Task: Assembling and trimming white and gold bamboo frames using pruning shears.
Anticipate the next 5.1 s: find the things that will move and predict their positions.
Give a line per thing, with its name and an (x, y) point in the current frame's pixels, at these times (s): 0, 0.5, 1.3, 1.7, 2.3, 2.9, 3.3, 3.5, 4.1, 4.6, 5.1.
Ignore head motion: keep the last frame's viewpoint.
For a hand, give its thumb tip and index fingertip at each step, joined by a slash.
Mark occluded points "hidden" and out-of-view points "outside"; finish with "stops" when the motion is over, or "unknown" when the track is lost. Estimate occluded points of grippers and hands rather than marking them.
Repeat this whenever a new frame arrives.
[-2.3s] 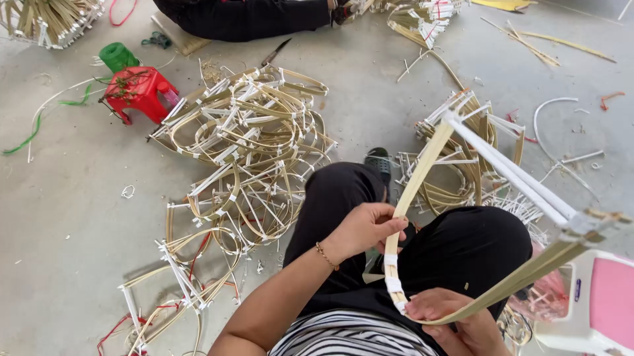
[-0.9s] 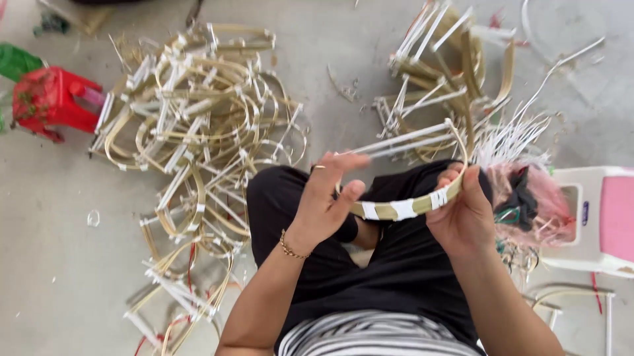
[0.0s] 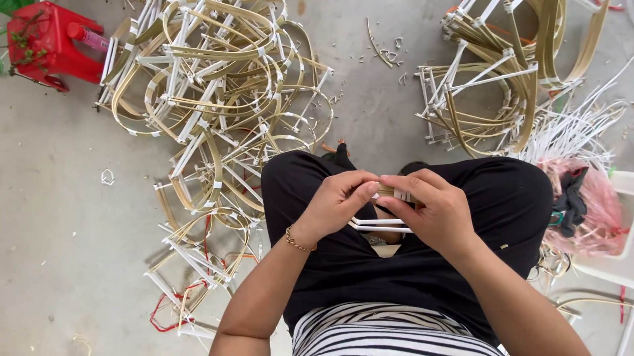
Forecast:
U-shaped bamboo frame with white crossbar: (386, 206) (389, 215) (389, 228) (385, 154) (394, 210) (399, 209) (402, 206) (405, 205) (405, 200) (400, 214) (386, 225)
left hand: (378, 187)/(385, 185) (371, 193)/(374, 198) (376, 214)/(369, 231) (352, 166)/(365, 163) (392, 215)/(380, 218) (401, 196)/(392, 208) (394, 193)/(384, 207) (393, 192)/(383, 206) (399, 238)/(384, 206) (343, 161)/(328, 141) (322, 156)/(326, 161)
right hand: (382, 202)/(386, 173) (399, 213)/(398, 193) (395, 215)/(410, 231) (405, 215)/(405, 199) (418, 218)/(418, 226) (397, 217)/(407, 193) (405, 218)/(412, 197) (408, 219)/(414, 199) (523, 167)/(484, 163) (481, 205)/(462, 192) (421, 278)/(418, 245)

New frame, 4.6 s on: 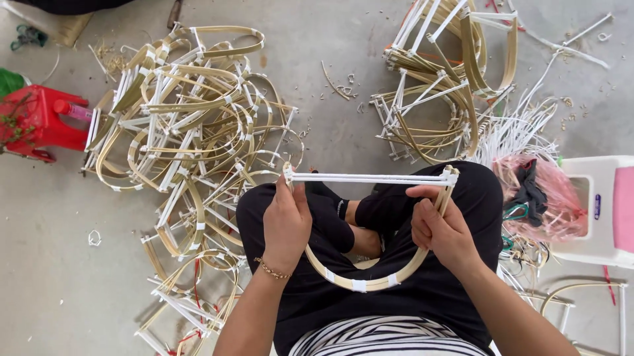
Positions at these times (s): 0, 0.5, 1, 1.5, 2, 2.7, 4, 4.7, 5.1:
U-shaped bamboo frame with white crossbar: (369, 225) (358, 238) (172, 120) (315, 129) stops
U-shaped bamboo frame with white crossbar: (436, 124) (436, 124) (436, 124) (423, 122) (434, 92) (355, 216) (363, 217) (362, 195) (380, 216)
left hand: (301, 187)/(286, 172) (285, 186)/(291, 190) (213, 189)/(201, 192) (267, 207)/(249, 194) (278, 204)/(260, 190) (328, 183)/(327, 177) (339, 204)/(336, 193) (343, 214)/(321, 184) (363, 214)/(365, 193)
right hand: (427, 203)/(410, 194) (389, 279)/(381, 249) (404, 181)/(406, 158) (386, 151)/(393, 148) (447, 101)/(462, 88) (395, 202)/(386, 175) (387, 200)/(379, 190) (400, 200)/(398, 165) (399, 215)/(397, 190)

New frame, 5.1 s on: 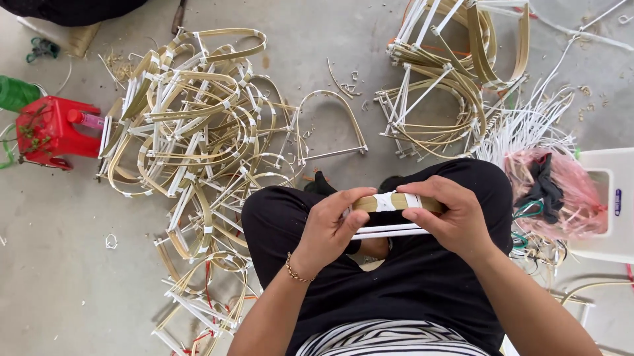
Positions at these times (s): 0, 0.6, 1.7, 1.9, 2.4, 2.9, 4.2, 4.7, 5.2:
U-shaped bamboo frame with white crossbar: (386, 215) (384, 213) (376, 202) (372, 211) (356, 225) (343, 229) (285, 261) (305, 270) (340, 287)
red-handled pruning shears: hidden hidden hidden hidden hidden hidden (460, 273) (485, 245) (535, 342)
left hand: (369, 213)/(371, 191) (367, 209)/(362, 194) (382, 282)/(355, 270) (327, 215)/(293, 190) (289, 193)/(286, 176) (291, 184)/(299, 179) (314, 216)/(324, 230) (343, 216)/(352, 228) (388, 229)/(395, 239)
right hand: (406, 215)/(404, 189) (400, 202)/(395, 183) (457, 158)/(422, 162) (453, 172)/(428, 180) (431, 211)/(416, 218) (396, 269)/(382, 250) (461, 278)/(459, 272) (510, 257)/(508, 236) (537, 354)/(525, 347)

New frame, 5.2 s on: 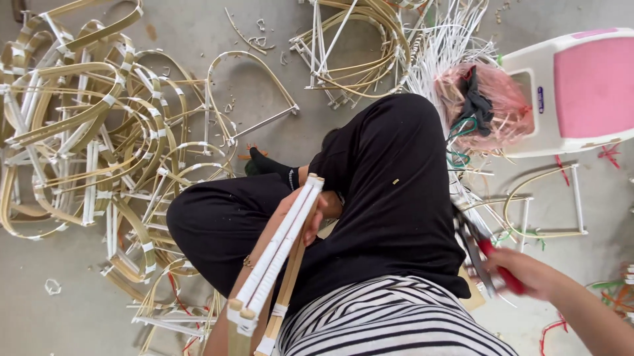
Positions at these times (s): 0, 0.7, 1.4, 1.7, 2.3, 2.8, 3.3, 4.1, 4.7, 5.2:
U-shaped bamboo frame with white crossbar: (272, 277) (251, 297) (291, 313) (294, 314) (302, 313) (319, 300) (291, 285) (265, 312) (302, 313) (340, 293)
red-handled pruning shears: (480, 252) (385, 186) (424, 186) (402, 192) (383, 221) (384, 211) (385, 179) (360, 184) (380, 227) (397, 211)
left hand: (311, 199)/(323, 206) (288, 213)/(302, 217) (304, 216)/(308, 229) (308, 217)/(308, 229) (326, 213)/(327, 235) (339, 204)/(341, 224) (295, 199)/(304, 202) (292, 222)/(303, 227) (316, 219)/(326, 241) (349, 201)/(348, 225)
right hand: (482, 264)/(474, 258) (416, 204)/(410, 162) (405, 250)/(395, 226) (383, 255)/(388, 244) (400, 267)/(377, 211) (392, 243)/(384, 211) (394, 217)/(390, 199) (368, 237)/(350, 201) (402, 270)/(369, 210) (412, 249)/(393, 204)

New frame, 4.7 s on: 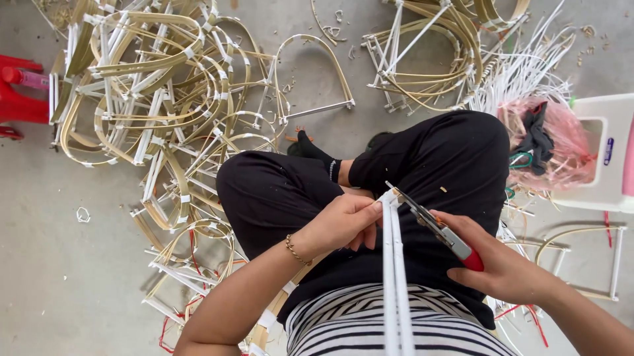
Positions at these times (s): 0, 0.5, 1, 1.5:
U-shaped bamboo frame with white crossbar: (347, 292) (376, 286) (346, 247) (173, 84)
red-handled pruning shears: (438, 229) (448, 221) (448, 198) (481, 250)
left hand: (380, 205)/(383, 229) (411, 197)/(402, 221) (368, 172)/(375, 185) (210, 125)/(217, 121)
right hand: (453, 277)/(430, 211) (460, 261)/(448, 213) (459, 233)/(456, 211) (508, 279)/(505, 243)

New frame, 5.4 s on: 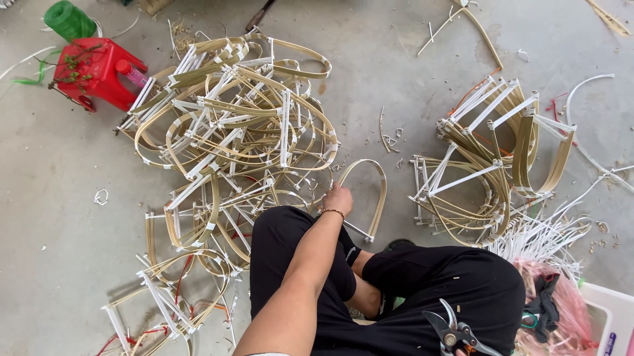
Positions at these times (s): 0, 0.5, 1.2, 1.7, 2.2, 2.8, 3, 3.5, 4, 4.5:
U-shaped bamboo frame with white crossbar: (359, 200) (366, 195) (408, 201) (477, 281) (429, 321) (430, 322) (439, 313) (446, 313) (435, 319) (458, 304)
left hand: (348, 202)/(343, 195) (357, 187)/(347, 163) (398, 236)/(410, 221) (416, 326)/(431, 310) (366, 272)/(371, 250) (400, 304)/(410, 276) (402, 286)/(414, 264) (405, 279)/(412, 248) (399, 274)/(394, 283) outside/(396, 341)

